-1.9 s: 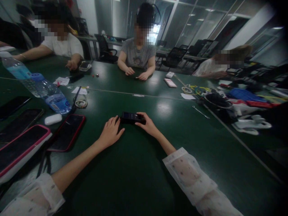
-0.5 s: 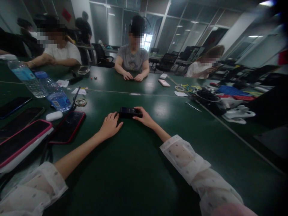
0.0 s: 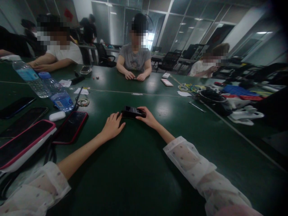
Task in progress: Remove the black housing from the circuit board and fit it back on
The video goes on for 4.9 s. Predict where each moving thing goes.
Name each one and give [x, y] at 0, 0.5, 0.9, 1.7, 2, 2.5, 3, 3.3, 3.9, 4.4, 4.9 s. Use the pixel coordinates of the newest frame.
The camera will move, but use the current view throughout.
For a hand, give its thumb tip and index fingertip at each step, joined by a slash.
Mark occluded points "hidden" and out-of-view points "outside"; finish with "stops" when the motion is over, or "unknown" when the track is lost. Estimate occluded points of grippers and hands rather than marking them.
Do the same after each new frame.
black plastic housing: [134, 113] [135, 111] [155, 108] [162, 112] [163, 112] [162, 112] [162, 112] [162, 112] [146, 108] [139, 109] [134, 109]
right hand: [137, 118]/[138, 109] [138, 117]/[140, 108] [155, 114]/[163, 108] [161, 114]/[171, 110] [162, 114]/[170, 111] [161, 115]/[168, 112] [162, 115]/[168, 111] [163, 115]/[168, 111] [148, 116]/[150, 109] [144, 115]/[144, 106] [140, 114]/[138, 105]

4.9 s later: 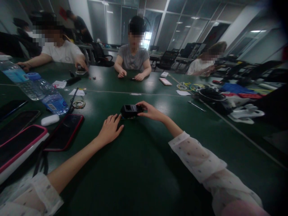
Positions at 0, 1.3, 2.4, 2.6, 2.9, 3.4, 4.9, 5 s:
black plastic housing: [132, 110] [131, 115] [132, 114] [133, 111] [139, 109] [166, 108] [164, 113] [164, 113]
right hand: [139, 115]/[136, 106] [134, 121]/[134, 111] [135, 120]/[136, 110] [137, 118]/[139, 108] [140, 117]/[144, 109] [163, 115]/[173, 111] [164, 117]/[172, 112] [164, 116]/[171, 113]

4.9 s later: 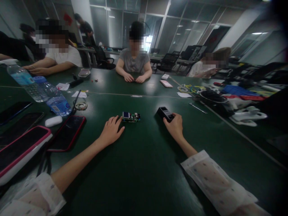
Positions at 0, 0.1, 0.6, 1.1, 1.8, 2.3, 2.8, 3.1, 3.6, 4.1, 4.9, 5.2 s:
black plastic housing: [165, 115] [165, 114] [172, 110] [175, 109] [141, 111] [137, 113] [132, 112] [132, 112] [131, 113] [131, 116] [132, 115] [132, 114]
right hand: [165, 118]/[172, 114] [165, 118]/[172, 114] [169, 116]/[177, 112] [169, 115]/[179, 112] [145, 117]/[145, 108] [142, 119]/[142, 110] [138, 116]/[135, 107] [139, 117]/[135, 108] [137, 116]/[132, 107] [134, 121]/[133, 111] [134, 120]/[135, 111] [135, 120]/[136, 111]

